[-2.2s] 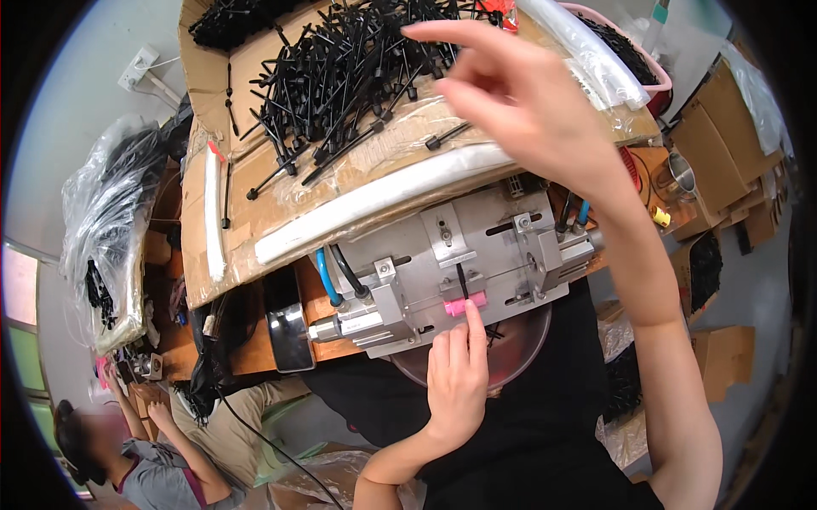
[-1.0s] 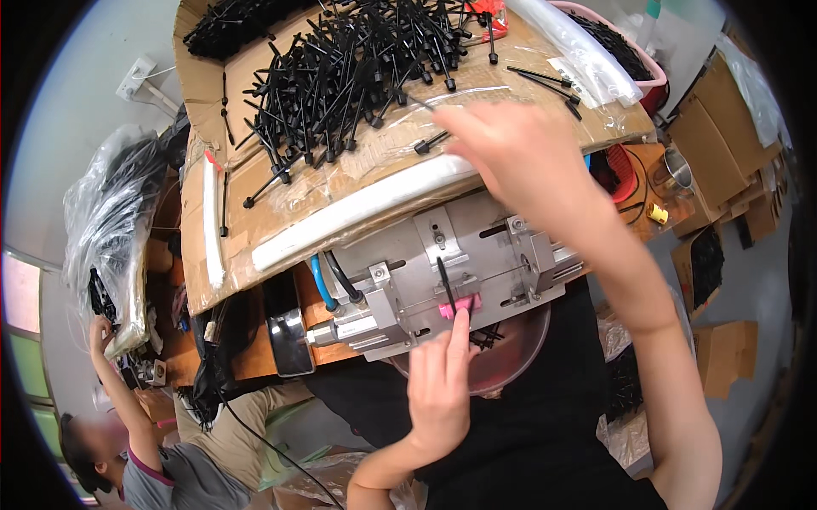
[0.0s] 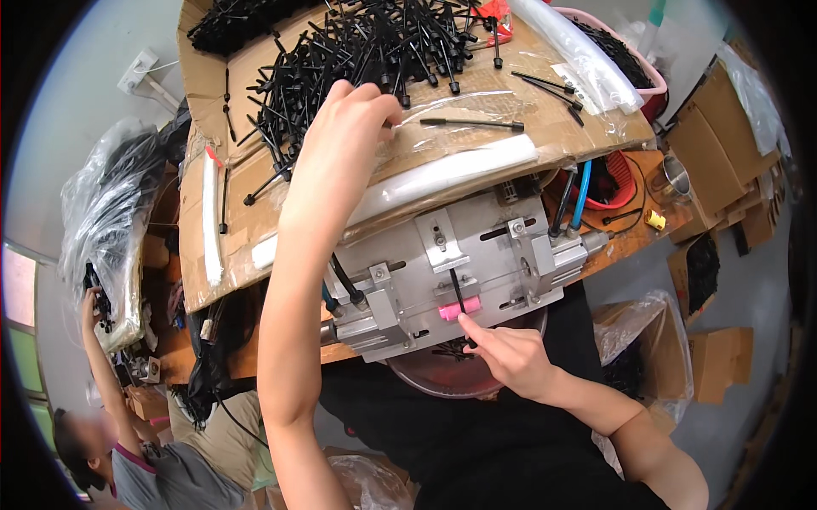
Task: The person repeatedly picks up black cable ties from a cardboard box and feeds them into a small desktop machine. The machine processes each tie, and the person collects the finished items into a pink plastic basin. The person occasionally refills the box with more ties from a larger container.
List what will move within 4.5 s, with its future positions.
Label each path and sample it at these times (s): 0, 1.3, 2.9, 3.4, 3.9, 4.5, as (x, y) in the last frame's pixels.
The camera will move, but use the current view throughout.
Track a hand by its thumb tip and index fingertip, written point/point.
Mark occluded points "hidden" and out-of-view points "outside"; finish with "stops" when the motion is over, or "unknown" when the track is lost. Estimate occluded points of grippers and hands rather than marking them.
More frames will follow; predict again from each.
black cable tie: (470, 124) (480, 298) hidden hidden hidden hidden
black cable tie: hidden hidden (354, 153) (304, 76) (456, 288) hidden
black cable tie: hidden hidden (450, 89) outside (565, 104) (464, 301)
left hand: (381, 132)/(390, 120) (391, 224)/(382, 181) (330, 189)/(334, 166) (288, 114)/(295, 109) (476, 351)/(467, 311) (358, 196)/(364, 179)
right hand: (473, 346)/(464, 313) (494, 351)/(483, 312) (485, 89)/(482, 84) outside (630, 102)/(586, 110) (479, 352)/(471, 314)

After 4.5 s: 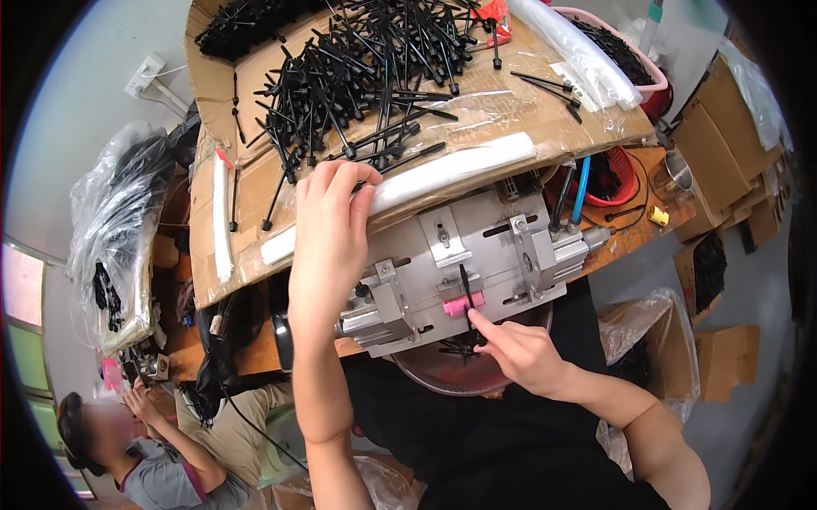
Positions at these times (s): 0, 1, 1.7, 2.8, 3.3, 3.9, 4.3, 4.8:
black cable tie: (406, 159) (458, 282) hidden hidden hidden hidden hidden hidden
black cable tie: hidden hidden (290, 184) (468, 305) (468, 305) hidden hidden hidden
black cable tie: hidden hidden (364, 106) (562, 51) (539, 61) (584, 128) (482, 296) (461, 296)
black cable tie: hidden hidden (402, 161) (402, 161) (358, 187) (460, 281) (468, 304) hidden
black cable tie: hidden hidden hidden (425, 134) (425, 134) (425, 134) (425, 134) (417, 217)
left hand: (362, 193)/(367, 177) (473, 345)/(468, 297) (308, 224)/(307, 203) (375, 227)/(382, 196) (311, 214)/(313, 192) (476, 342)/(468, 299) (421, 227)/(423, 184) (432, 314)/(423, 246)
right hand: (483, 347)/(474, 309) (503, 326)/(508, 273) (404, 137)/(394, 130) (579, 60)/(565, 45) (606, 78)/(574, 67) (615, 176)/(599, 160) (485, 351)/(484, 310) (492, 284)/(494, 243)

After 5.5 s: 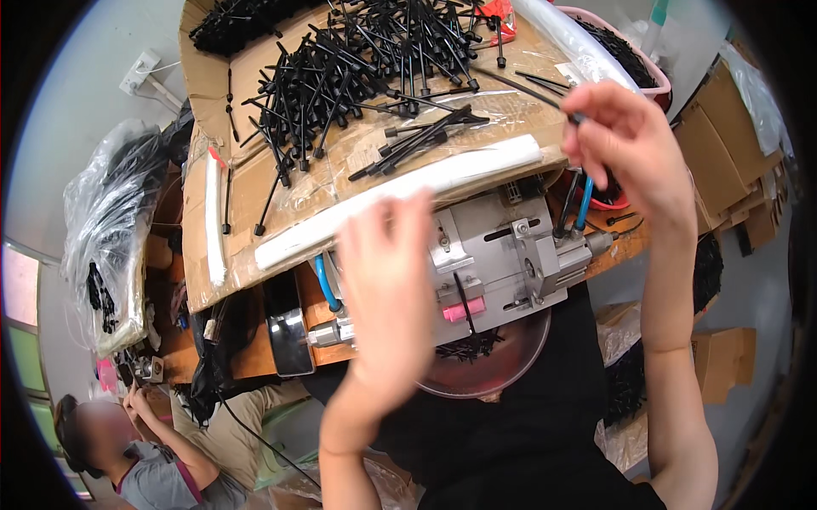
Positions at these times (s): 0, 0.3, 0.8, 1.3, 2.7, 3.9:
black cable tie: (526, 91) (474, 304) (459, 308) (459, 308) hidden hidden
black cable tie: hidden (416, 142) (421, 144) (420, 149) (455, 287) hidden
black cable tie: hidden hidden hidden (380, 91) (532, 260) hidden
black cable tie: hidden hidden hidden hidden (423, 140) (372, 157)
left hand: (417, 235)/(420, 191) (390, 160)/(392, 140) (385, 175)/(394, 168) (385, 186)/(397, 171) (469, 351)/(465, 305) (324, 177)/(320, 159)
right hand: (573, 133)/(559, 117) (491, 356)/(479, 324) (495, 279)/(475, 252) (402, 116)/(408, 100) (547, 283)/(552, 245) (404, 124)/(406, 119)

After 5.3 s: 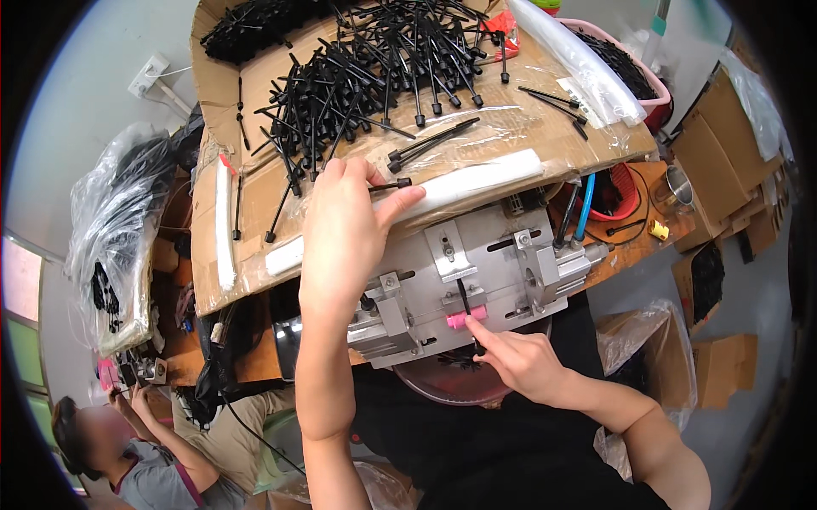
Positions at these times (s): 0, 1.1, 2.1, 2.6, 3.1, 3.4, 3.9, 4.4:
black cable tie: (431, 145) (455, 297) hidden hidden hidden hidden hidden hidden
black cable tie: (431, 138) (431, 138) (462, 298) (473, 337) hidden hidden hidden hidden
black cable tie: (278, 213) (278, 213) (278, 213) (274, 214) (395, 266) (465, 294) hidden hidden
black cable tie: hidden hidden hidden (465, 80) (504, 71) (590, 144) (466, 307) hidden
black cable tie: hidden hidden hidden hidden (322, 169) (322, 169) (317, 171) (445, 306)
left hand: (407, 187)/(370, 186) (471, 355)/(465, 314) (474, 364)/(471, 316) (255, 240)/(253, 223) (421, 354)/(421, 310) (470, 359)/(472, 313) (326, 193)/(323, 167) (463, 372)/(450, 321)
right hand: (479, 357)/(468, 318) (534, 291)/(538, 254) (510, 346)/(511, 306) (480, 106)/(478, 84) (524, 100)/(501, 93) (602, 198)/(597, 167) (484, 362)/(474, 326) (450, 150)/(465, 120)

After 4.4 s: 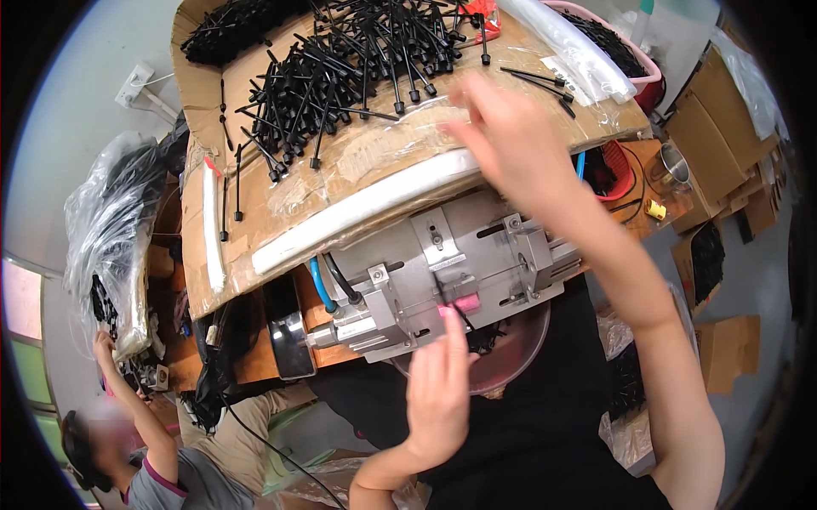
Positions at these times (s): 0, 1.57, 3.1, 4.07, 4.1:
black cable tie: hidden (440, 79) (553, 111) (469, 287) (469, 286)
black cable tie: hidden hidden (315, 225) (302, 326) (298, 325)
left hand: (465, 361)/(450, 308) (462, 344)/(463, 293) (466, 358)/(451, 316) (346, 368)/(322, 349) (344, 365)/(321, 348)
right hand: (446, 130)/(460, 99) (532, 271)/(526, 232) (617, 144)/(579, 130) (480, 347)/(471, 304) (481, 345)/(473, 303)

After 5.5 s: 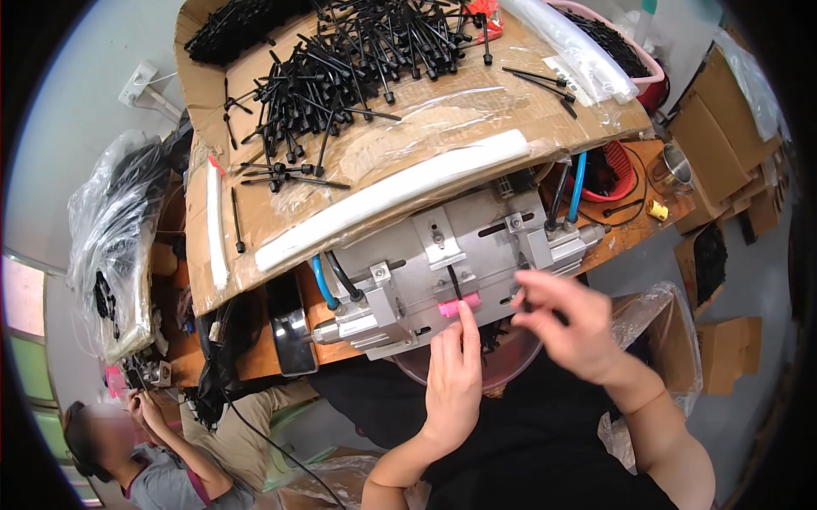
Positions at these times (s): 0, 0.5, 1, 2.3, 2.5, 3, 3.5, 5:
black cable tie: (523, 265) (462, 292) (490, 321) (611, 257) (600, 272) (508, 336) (528, 371) hidden
left hand: (466, 358)/(462, 304) (416, 370)/(390, 326) (253, 281)/(241, 258) (248, 231)/(245, 219) (239, 238)/(237, 223) (537, 377)/(541, 338) (545, 406)/(558, 368) (495, 378)/(487, 368)
right hand: (518, 316)/(518, 272) (475, 348)/(466, 306) (499, 396)/(501, 383) (623, 308)/(619, 293) (624, 361)/(623, 349) (534, 421)/(535, 405) (513, 452)/(518, 444) unknown

